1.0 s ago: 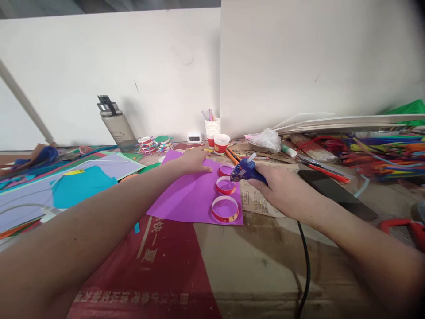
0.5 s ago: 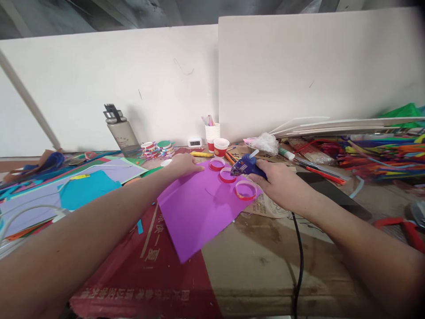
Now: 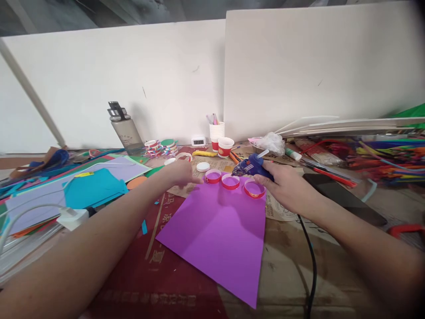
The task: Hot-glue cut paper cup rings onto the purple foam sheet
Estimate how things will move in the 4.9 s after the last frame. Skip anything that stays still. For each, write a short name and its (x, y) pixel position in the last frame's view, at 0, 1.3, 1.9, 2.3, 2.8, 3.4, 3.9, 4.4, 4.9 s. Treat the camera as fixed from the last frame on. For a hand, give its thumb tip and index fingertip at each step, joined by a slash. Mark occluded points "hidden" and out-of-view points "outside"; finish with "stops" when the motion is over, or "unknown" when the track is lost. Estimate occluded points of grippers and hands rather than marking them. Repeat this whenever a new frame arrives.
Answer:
blue hot glue gun: (253, 166) (245, 171) (243, 171) (242, 172) (242, 171) (247, 170) (242, 172) (251, 170) (251, 167)
left hand: (205, 182)/(187, 185) (227, 187)/(228, 175) (226, 186)/(227, 174) (226, 187)/(227, 174) (226, 187)/(228, 174) (227, 187)/(228, 175) (227, 187)/(228, 175) (228, 188)/(228, 174) (203, 155)/(208, 162)
right hand: (255, 174)/(258, 177) (248, 178)/(246, 180) (246, 180)/(246, 183) (245, 179)/(245, 182) (244, 180)/(246, 183) (248, 177)/(252, 180) (244, 180)/(246, 184) (253, 177)/(254, 181) (252, 175)/(251, 178)

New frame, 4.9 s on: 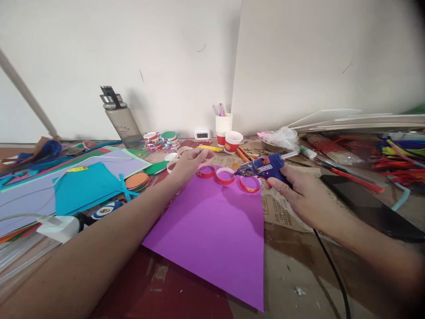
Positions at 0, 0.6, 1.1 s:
purple foam sheet with paper cup rings: (214, 226) (223, 235) (249, 236)
left hand: (210, 151)/(215, 158) (211, 182)/(216, 167) (217, 192)/(220, 177)

